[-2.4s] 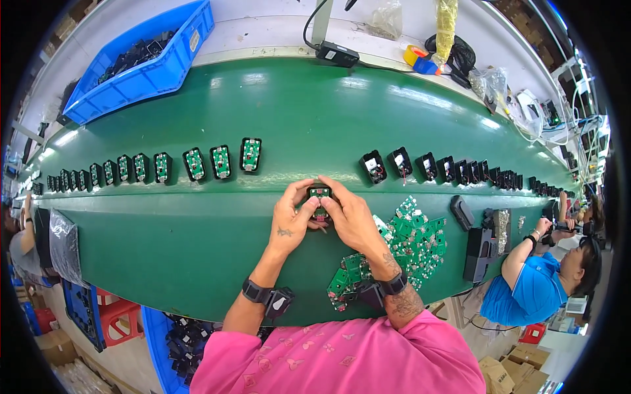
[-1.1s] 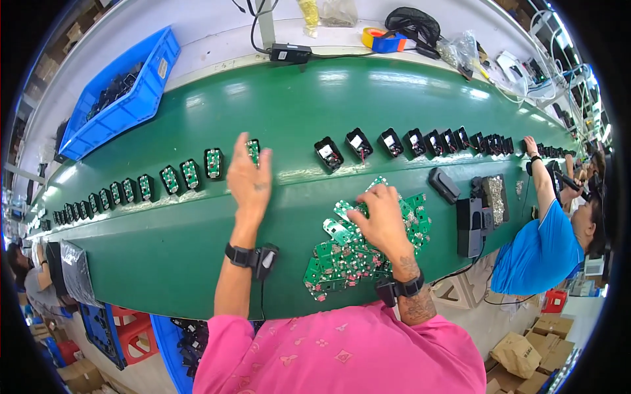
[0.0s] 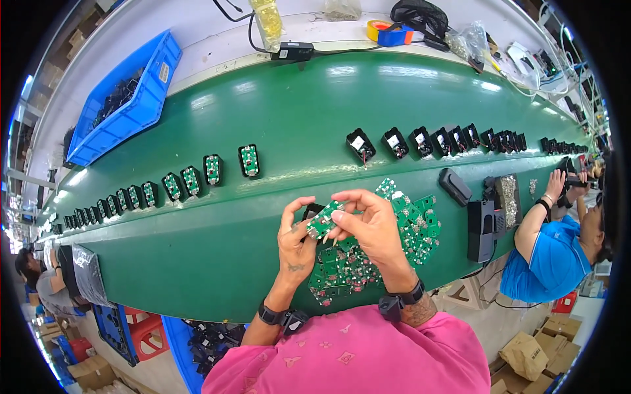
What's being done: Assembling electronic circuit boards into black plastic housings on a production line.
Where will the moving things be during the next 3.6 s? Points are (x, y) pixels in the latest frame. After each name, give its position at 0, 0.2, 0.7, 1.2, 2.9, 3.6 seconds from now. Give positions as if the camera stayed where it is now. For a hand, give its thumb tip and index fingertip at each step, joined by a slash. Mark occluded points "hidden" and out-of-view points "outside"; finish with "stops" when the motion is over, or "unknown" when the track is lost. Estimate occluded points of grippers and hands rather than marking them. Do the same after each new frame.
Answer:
black plastic housing: (312, 212) (315, 212) (331, 219) (334, 217) (344, 233) (348, 231)
green circuit board: (324, 220) (324, 223) (328, 231) (335, 230) (345, 244) (355, 232)
left hand: (315, 226)/(326, 217) (316, 229)/(324, 218) (331, 234)/(324, 204) (329, 234)/(316, 198) (338, 250)/(332, 218) (355, 249)/(345, 214)
right hand: (336, 216)/(336, 198) (335, 222)/(338, 209) (342, 230)/(342, 217) (346, 233)/(350, 231) (351, 249)/(355, 245) (363, 238)/(364, 240)

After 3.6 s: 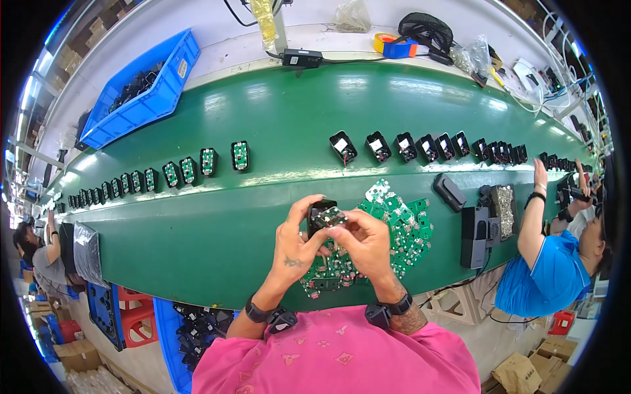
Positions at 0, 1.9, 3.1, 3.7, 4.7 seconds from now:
black plastic housing: (320, 215) (335, 216) (270, 151) (278, 141) (278, 141)
green circuit board: (329, 218) (334, 217) (270, 150) (277, 140) (277, 140)
black plastic housing: (343, 147) (343, 147) (343, 147) (346, 152) (334, 197)
left hand: (328, 233)/(320, 199) (323, 217)/(323, 200) (263, 150)/(258, 140) (342, 169)/(327, 135) (340, 223)/(350, 206)
right hand: (334, 222)/(336, 225) (336, 218)/(335, 196) (390, 223)/(395, 210) (337, 239)/(340, 227) (359, 213)/(359, 216)

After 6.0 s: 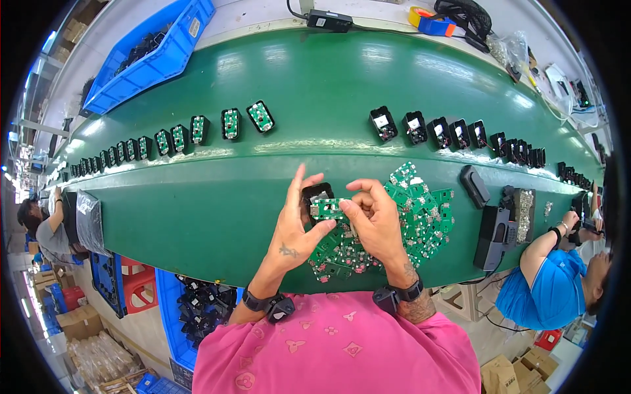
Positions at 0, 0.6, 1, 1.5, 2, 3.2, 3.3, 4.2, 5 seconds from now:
black plastic housing: (317, 198) (342, 201) (351, 204) (348, 194) (346, 186) (355, 186) (355, 182) (379, 190) (382, 186)
green circuit board: (328, 209) (337, 211) (345, 215) (349, 204) (354, 200) (359, 200) (362, 194) (393, 202) (385, 189)
left hand: (334, 222)/(309, 170) (344, 216)/(340, 181) (349, 216)/(347, 183) (350, 212)/(347, 177) (344, 203)/(334, 164) (348, 202)/(346, 169) (353, 196)/(340, 161) (371, 205)/(383, 173) (360, 201)/(372, 165)
right hand: (343, 204)/(348, 190) (345, 211)/(341, 201) (349, 215)/(347, 206) (360, 205)/(361, 201) (362, 210)/(366, 210) (362, 205)/(365, 207) (368, 200)/(371, 202) (395, 190)/(396, 202) (383, 189)/(393, 205)

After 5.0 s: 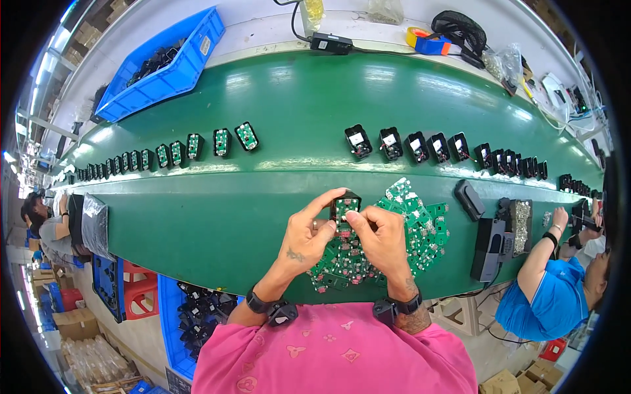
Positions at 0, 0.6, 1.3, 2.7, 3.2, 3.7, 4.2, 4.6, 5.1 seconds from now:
black plastic housing: (345, 211) (347, 210) (289, 132) stops
green circuit board: (346, 214) (347, 210) (289, 131) stops
black plastic housing: (358, 141) (358, 141) (358, 141) (367, 194) (372, 220) (367, 233) (374, 200) (380, 206) (377, 205)
green circuit board: hidden hidden hidden (379, 218) (383, 206) (363, 218) (368, 212) (371, 215) (373, 209)
left hand: (330, 225)/(341, 192) (337, 205)/(337, 191) (296, 131)/(277, 109) (363, 215)/(379, 194) (370, 223)/(378, 226) (369, 224)/(370, 238) (370, 223)/(369, 185) (373, 223)/(372, 186) (374, 219)/(369, 191)
right hand: (350, 214)/(362, 229) (346, 205)/(345, 184) (357, 234)/(360, 215) (383, 218)/(378, 186) (387, 214)/(397, 190) (377, 229)/(373, 218) (378, 230)/(374, 220) (377, 222)/(379, 210) (384, 211)/(390, 196)

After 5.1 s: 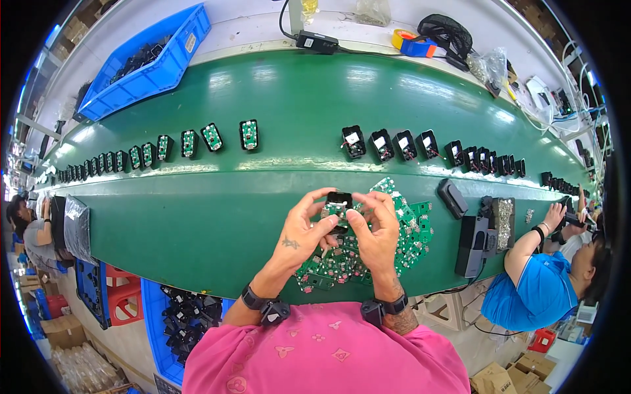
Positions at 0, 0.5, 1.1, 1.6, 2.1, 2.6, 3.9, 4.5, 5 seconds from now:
black plastic housing: (338, 208) (340, 207) (332, 191) (339, 201) (333, 201) (333, 196) (345, 200) stops
left hand: (338, 222)/(334, 193) (336, 221)/(334, 194) (329, 213)/(319, 182) (332, 223)/(329, 189) (326, 222)/(330, 193) (331, 224)/(324, 185) (329, 216)/(339, 188) (335, 208)/(331, 185) (334, 201)/(332, 188)
right hand: (350, 213)/(355, 198) (347, 215)/(345, 205) (345, 217)/(346, 216) (346, 226)/(347, 228) (338, 222)/(341, 223) (351, 209)/(350, 210) (351, 216)/(355, 227) (348, 208)/(352, 208) (353, 206)/(350, 183)

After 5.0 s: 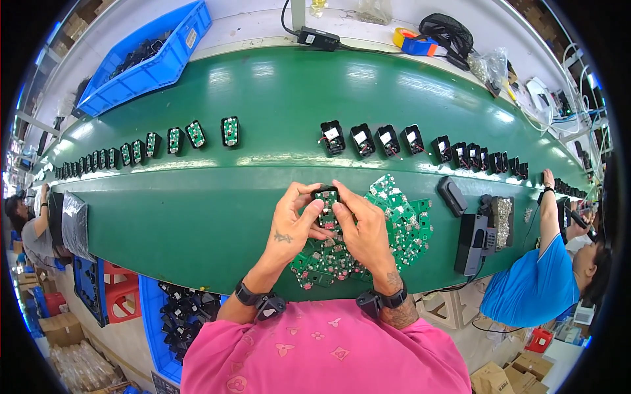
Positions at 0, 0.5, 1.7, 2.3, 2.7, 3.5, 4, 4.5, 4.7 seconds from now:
black plastic housing: (326, 204) (327, 205) (322, 194) (335, 195) (340, 197) (338, 202) (340, 205) (340, 200) (333, 192)
green circuit board: (326, 208) (328, 208) (326, 200) (349, 206) (343, 207) (338, 205) (340, 207) hidden hidden
left hand: (319, 202)/(317, 189) (320, 201)/(318, 187) (321, 198)/(314, 183) (327, 214)/(325, 187) (329, 210)/(331, 182) (330, 200)/(328, 188) (334, 200)/(334, 184) (332, 203)/(333, 185) (327, 193)/(328, 179)
right hand: (338, 207)/(335, 183) (339, 204)/(338, 186) (331, 215)/(338, 200) (352, 213)/(353, 211) (346, 210)/(348, 219) (341, 207)/(351, 217) (348, 200)/(347, 181) (341, 203)/(340, 180) (337, 194)/(337, 172)

